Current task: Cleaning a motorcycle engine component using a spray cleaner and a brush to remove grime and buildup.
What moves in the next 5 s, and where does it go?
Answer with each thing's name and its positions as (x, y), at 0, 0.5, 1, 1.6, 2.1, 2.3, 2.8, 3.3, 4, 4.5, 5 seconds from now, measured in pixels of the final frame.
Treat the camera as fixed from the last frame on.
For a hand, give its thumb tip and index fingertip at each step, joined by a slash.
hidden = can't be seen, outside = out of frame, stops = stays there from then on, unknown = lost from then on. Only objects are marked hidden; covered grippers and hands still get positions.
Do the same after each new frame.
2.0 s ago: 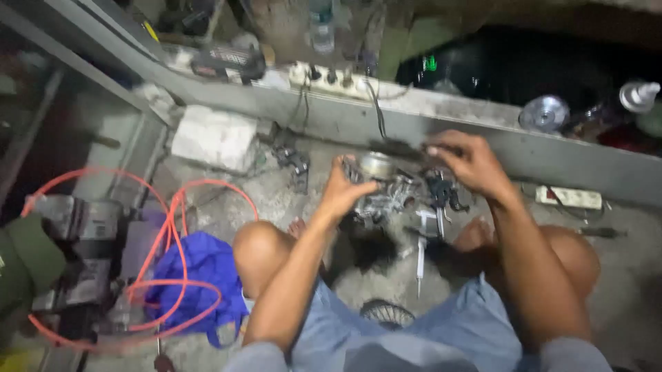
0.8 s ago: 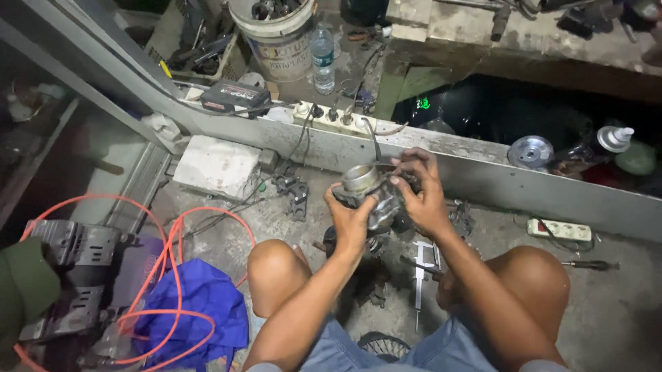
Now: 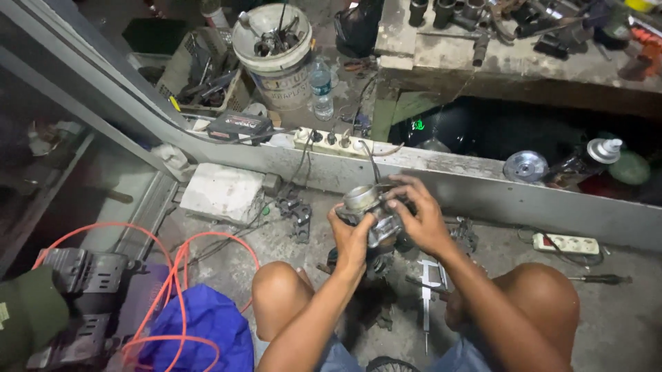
silver engine cylinder block: (372, 215) (375, 215) (375, 215) (379, 215) (376, 216) (376, 219) (378, 225) (379, 225) (377, 223) (376, 220) (376, 228)
small dark abrasive strip: (389, 188) (393, 185) (394, 187) (398, 201) (395, 201) (390, 206) (397, 205) (400, 202) (399, 209) (402, 220) (400, 226)
left hand: (376, 215)/(344, 206) (379, 213)/(344, 204) (383, 218)/(346, 207) (386, 223)/(352, 201) (383, 224)/(350, 204) (386, 226)/(352, 203) (383, 231)/(354, 206) (379, 228)/(351, 205) (380, 236)/(347, 207) (385, 243)/(350, 206) (387, 249)/(352, 211)
right hand: (391, 202)/(388, 198) (402, 189)/(405, 190) (390, 190)/(403, 180) (384, 206)/(390, 202) (387, 203)/(396, 203) (376, 213)/(387, 212) (384, 217)/(399, 205) (399, 213)/(403, 203) (397, 222)/(404, 216) (401, 233)/(403, 222) (399, 239)/(398, 232)

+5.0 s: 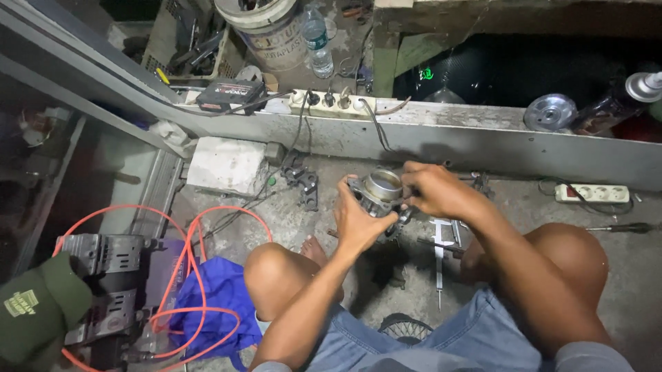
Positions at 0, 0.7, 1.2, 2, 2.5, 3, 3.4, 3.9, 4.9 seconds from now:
silver engine cylinder block: (381, 194) (378, 190) (374, 185) (377, 174) (376, 179) (374, 183) (379, 181) (374, 181) (369, 178)
small dark abrasive strip: (408, 190) (398, 162) (390, 154) (394, 144) (397, 149) (389, 153) (398, 143) (387, 147) (391, 144)
left hand: (394, 216)/(355, 178) (379, 192)/(347, 181) (381, 190)/(345, 182) (389, 183)/(348, 177) (382, 186)/(346, 178) (379, 190)/(341, 179) (372, 188)/(337, 177) (374, 193)/(339, 177) (376, 186)/(339, 179)
right hand: (407, 204)/(406, 197) (405, 165)/(406, 162) (390, 161)/(402, 166) (395, 149)/(405, 158) (390, 152)/(405, 159) (386, 161)/(402, 165) (407, 139)/(413, 147) (405, 142)/(408, 151) (399, 139)/(404, 149)

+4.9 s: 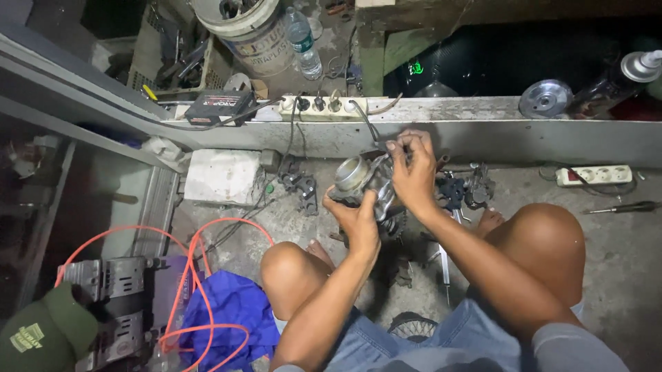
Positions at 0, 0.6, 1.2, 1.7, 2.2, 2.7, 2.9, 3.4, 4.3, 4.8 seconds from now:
silver engine cylinder block: (365, 183) (360, 182) (356, 181) (361, 184) (359, 187) (364, 188) (358, 188) (362, 189) (358, 182) (364, 198)
small dark abrasive strip: (385, 148) (381, 147) (378, 147) (383, 145) (380, 154) (386, 148) (379, 157) (384, 150) (428, 146) hidden
left hand: (373, 192)/(335, 187) (365, 189)/(332, 189) (363, 188)/(332, 185) (364, 192)/(331, 188) (369, 198)/(332, 189) (369, 200)/(334, 192) (363, 198)/(328, 191) (364, 210)/(332, 202) (368, 211)/(316, 179) (384, 242)/(322, 198)
right hand: (392, 142)/(398, 151) (386, 144)/(395, 153) (380, 144)/(389, 150) (387, 143)/(395, 149) (379, 147)/(390, 152) (391, 143)/(398, 150) (378, 152)/(388, 156) (387, 147)/(395, 153) (430, 149)/(429, 136) (415, 157)/(380, 177)

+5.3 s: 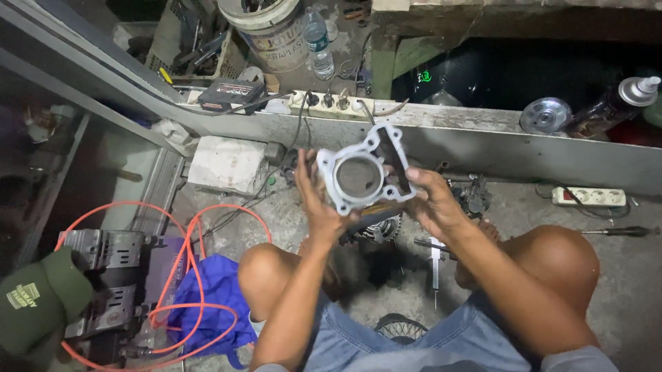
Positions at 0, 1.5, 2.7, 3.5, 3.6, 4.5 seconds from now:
silver engine cylinder block: (365, 174) (358, 195) (357, 198) (359, 226) (360, 228) (368, 229)
small dark abrasive strip: hidden (412, 162) (391, 184) (388, 204) (385, 210) (393, 189)
left hand: (368, 220)/(303, 156) (315, 177)/(343, 167) (371, 222)/(342, 188) (302, 194)/(359, 196) (306, 193)/(361, 200) (326, 189)/(365, 205)
right hand: (405, 170)/(385, 167) (404, 162)/(407, 155) (390, 187)/(390, 182) (388, 206)/(388, 203) (384, 214)/(384, 210) (395, 181)/(395, 182)

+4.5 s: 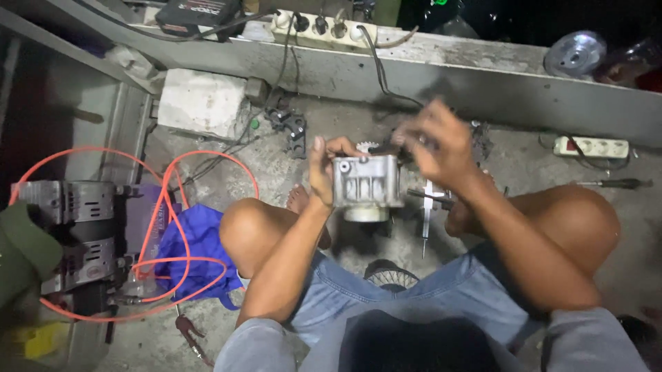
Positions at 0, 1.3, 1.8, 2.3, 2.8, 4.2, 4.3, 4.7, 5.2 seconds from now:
silver engine cylinder block: (366, 186) (365, 160) (368, 146) (359, 155) (356, 153) (354, 158) (352, 157) (358, 156) (355, 148)
dark green plastic bottle: hidden (420, 130) (414, 188) (421, 196) (419, 201) (424, 188) (413, 175) (424, 160) (420, 157)
left hand: (320, 140)/(363, 158) (359, 172)/(353, 157) (364, 167)/(360, 148) (355, 162)/(352, 156) (348, 153)/(347, 153) (359, 157)/(346, 158) (357, 159)/(344, 160) (359, 153)/(350, 156) (357, 149)/(348, 153)
right hand: (402, 132)/(402, 133) (413, 148)/(437, 106) (381, 191)/(404, 159) (392, 205)/(417, 183) (389, 213)/(412, 190) (394, 200)/(409, 166) (394, 193)/(408, 154) (412, 172)/(428, 136) (410, 170)/(436, 152)

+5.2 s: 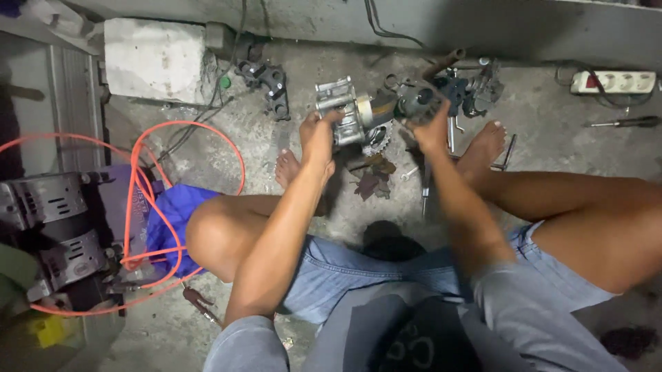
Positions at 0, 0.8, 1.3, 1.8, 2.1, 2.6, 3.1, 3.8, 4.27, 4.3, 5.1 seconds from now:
silver engine cylinder block: (342, 111) (330, 122) (333, 116) (339, 114) (350, 108) (354, 134) (365, 137) stops
small dark abrasive strip: hidden (379, 141) (376, 142) (403, 145) (415, 103) (384, 114) (383, 120) (373, 119) (367, 126) stops
left hand: (345, 113)/(334, 117) (333, 128)/(319, 137) (337, 133)/(326, 123) (353, 125)/(333, 118) (352, 124)/(338, 113) (355, 126)/(344, 128) (370, 136)/(365, 130) (363, 135)/(353, 126) stops
right hand: (407, 123)/(436, 100) (377, 140)/(390, 136) (373, 133)/(379, 137) (406, 142)/(404, 138) (416, 107)/(415, 102) (385, 124)/(387, 118) (390, 131)/(389, 120) (377, 129)/(379, 123) (381, 131)/(376, 132) stops

